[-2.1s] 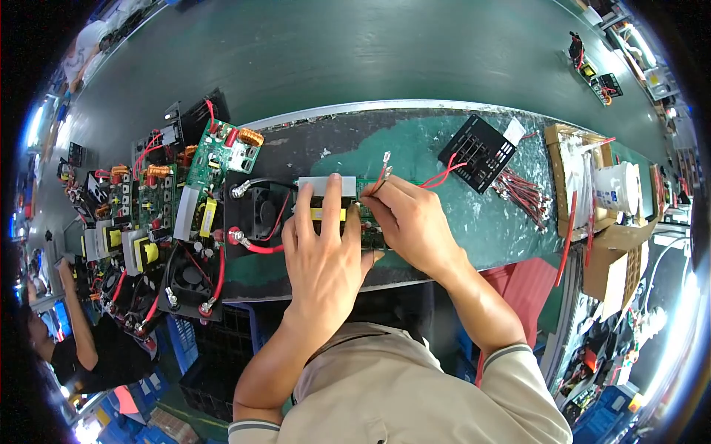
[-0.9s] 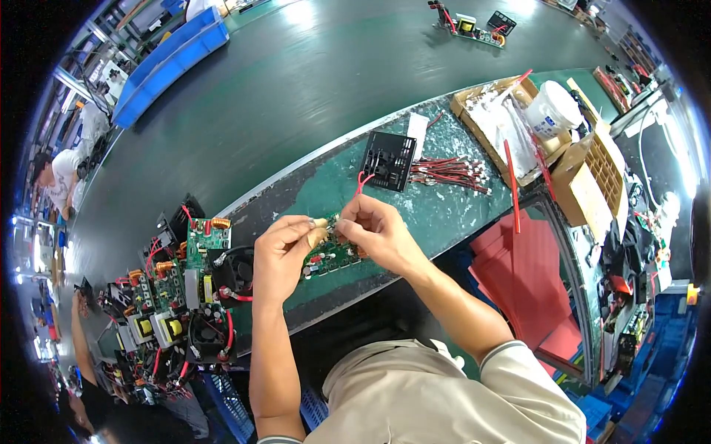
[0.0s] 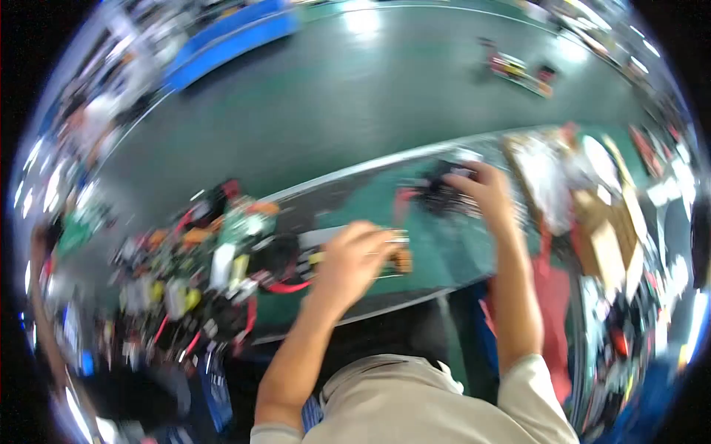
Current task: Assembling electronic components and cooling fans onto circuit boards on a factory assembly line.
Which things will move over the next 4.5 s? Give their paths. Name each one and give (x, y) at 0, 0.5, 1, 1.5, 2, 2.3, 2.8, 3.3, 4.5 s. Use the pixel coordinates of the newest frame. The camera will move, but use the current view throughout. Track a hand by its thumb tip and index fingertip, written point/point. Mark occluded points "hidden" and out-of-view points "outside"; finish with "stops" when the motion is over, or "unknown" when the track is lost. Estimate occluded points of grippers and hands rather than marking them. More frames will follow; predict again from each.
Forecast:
black vented socket panel: (447, 186) (425, 204) (417, 202) (417, 200) (414, 200) (430, 196) (430, 196) (423, 184) (414, 189)
left hand: (391, 249)/(393, 236) (395, 244)/(398, 233) (391, 235)/(399, 226) (393, 235)/(400, 224) (394, 236)/(398, 224) (398, 241)/(400, 229) (401, 245)/(406, 232) (391, 217)/(395, 208) (391, 219)/(396, 210)
right hand: (453, 181)/(458, 170) (429, 214)/(426, 213) (421, 228)/(422, 205) (415, 235)/(413, 221) (413, 234)/(414, 225) (441, 241)/(451, 246) (418, 238)/(412, 244) (411, 214)/(417, 207) (416, 224)/(419, 203)

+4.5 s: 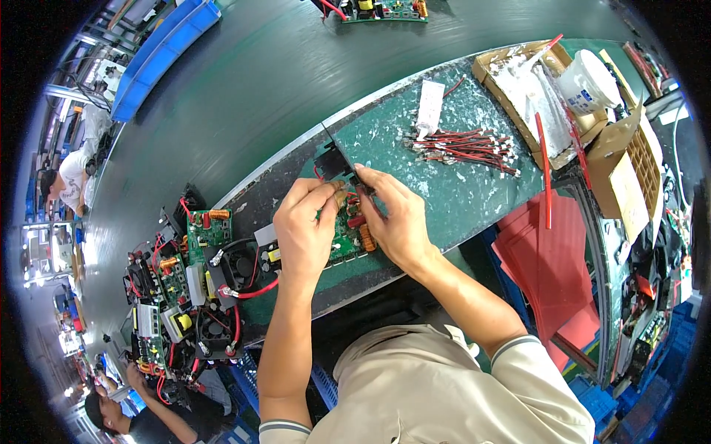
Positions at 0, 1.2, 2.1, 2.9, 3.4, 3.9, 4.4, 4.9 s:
green circuit board with cooling fan: (287, 246) (308, 246) (298, 231) stops
black vented socket panel: (339, 159) (329, 140) stops
long red paste brush: (545, 169) (545, 169) (544, 168) (577, 134) (570, 147) (586, 133) (464, 243) (436, 258)
left hand: (333, 197)/(334, 185) (341, 260)/(299, 216) (330, 252)/(283, 211) (329, 242)/(282, 206) (340, 260)/(296, 232) (339, 263)/(299, 236) (353, 257)/(309, 222) (355, 255)/(312, 223)
right hand: (364, 193)/(360, 168) (364, 260)/(358, 196) (522, 209)/(537, 193) (552, 114)/(552, 111) (546, 129)/(543, 118) (562, 118)/(567, 122) (426, 233)/(414, 216) (398, 240)/(384, 237)

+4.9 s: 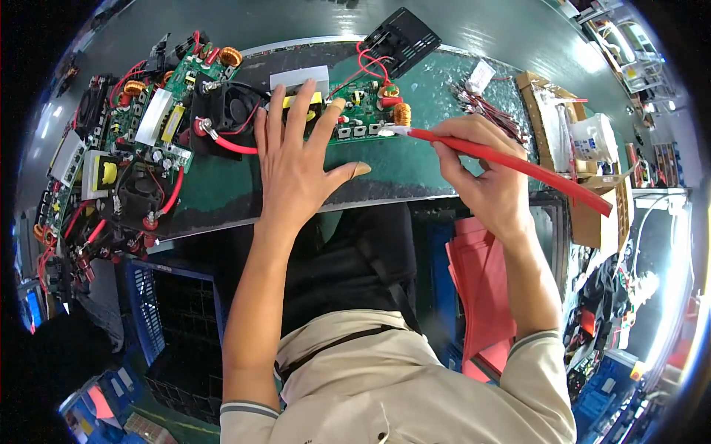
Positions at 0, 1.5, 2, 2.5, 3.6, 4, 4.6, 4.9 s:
green circuit board with cooling fan: (308, 111) (308, 111) (308, 111) (308, 111) (306, 72) outside outside outside
black vented socket panel: (400, 42) (400, 42) (400, 42) (400, 42) (427, 43) outside outside outside
long red paste brush: (505, 160) (510, 148) (504, 146) (459, 166) (554, 196) (569, 185) (551, 166) (551, 166)
green circuit board with cooling fan: outside outside outside outside outside outside outside (159, 19)
left hand: (356, 167)/(342, 102) (361, 166)/(323, 81) (360, 164)/(323, 78) (359, 160)/(320, 74) (231, 24)/(208, 11) outside (149, 10)/(136, 8) (130, 38)/(123, 30)
right hand: (445, 147)/(438, 134) (460, 141)/(452, 125) (421, 136)/(414, 121) (385, 147)/(373, 137) (540, 177)/(547, 169) (567, 168)/(574, 157) (549, 172)/(565, 154) (578, 155)/(584, 144)

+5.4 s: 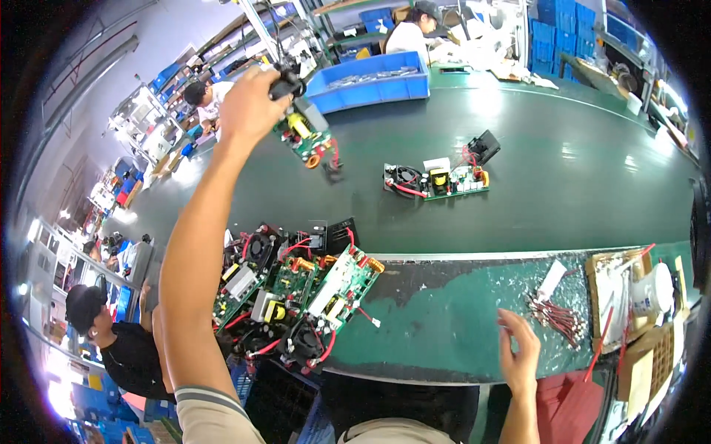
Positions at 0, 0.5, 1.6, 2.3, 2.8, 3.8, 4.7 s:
green circuit board with cooling fan: (300, 124) (434, 306) (436, 313) (434, 300) (434, 301) (444, 303) (446, 307)
left hand: (288, 97)/(276, 78) (384, 209)/(370, 170) (352, 133)/(356, 132) (416, 271)/(404, 233) (418, 276)/(403, 230) (407, 276)/(403, 247) (408, 283)/(400, 260)
right hand: (506, 331)/(502, 315) (547, 323)/(510, 306) (377, 348)/(351, 343) (472, 269)/(474, 251) (455, 267)/(456, 255) (459, 265)/(447, 244) (440, 274)/(426, 252)

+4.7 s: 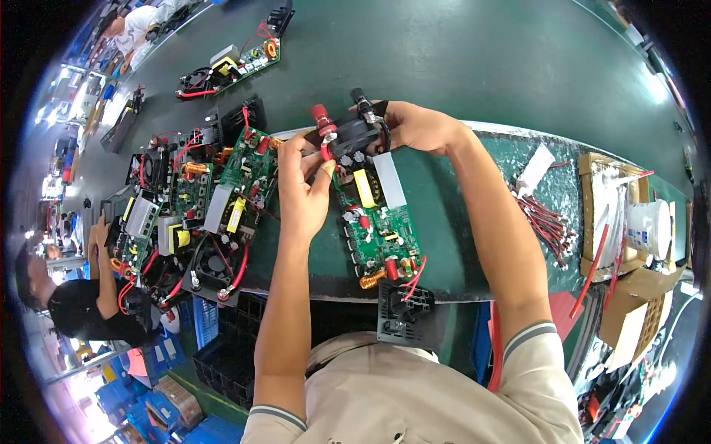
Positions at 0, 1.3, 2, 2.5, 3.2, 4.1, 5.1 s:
left hand: (329, 166)/(312, 137) (339, 160)/(323, 146) (340, 133)/(350, 104) (334, 156)/(331, 137) (329, 133)/(330, 112) (320, 189)/(318, 175) (323, 180)/(317, 165)
right hand: (373, 150)/(352, 122) (406, 139)/(403, 120) (403, 145)/(400, 142) (397, 153)/(386, 151) (398, 152)/(391, 152) (384, 153)/(372, 147) (380, 151)/(378, 148)

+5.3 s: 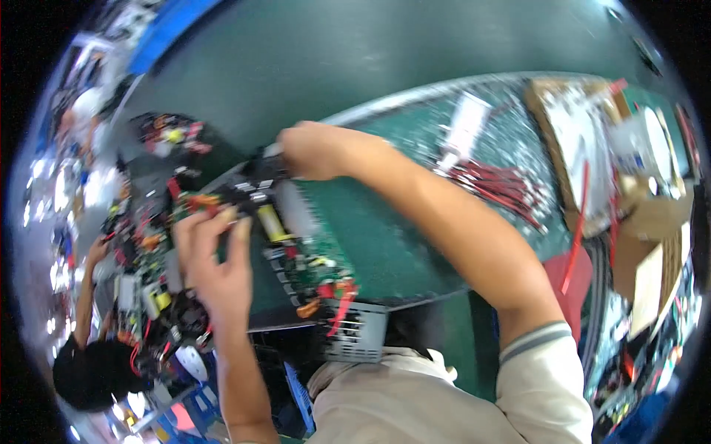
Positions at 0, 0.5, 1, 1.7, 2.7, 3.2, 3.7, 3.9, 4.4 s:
inverter unit in open metal case: (169, 135) (169, 135) (179, 166) (137, 87) (683, 282) (687, 241) stops
left hand: (237, 224)/(227, 215) (242, 207)/(232, 195) (166, 148)/(172, 141) (124, 100)/(128, 98) (341, 173)/(334, 36) (246, 204)/(212, 154) (270, 213)/(239, 178) (266, 222)/(237, 202) (260, 214)/(236, 197)
right hand: (296, 172)/(300, 169) (318, 167)/(315, 157) (340, 200)/(336, 186) (375, 220)/(376, 187) (678, 292)/(679, 283) unknown

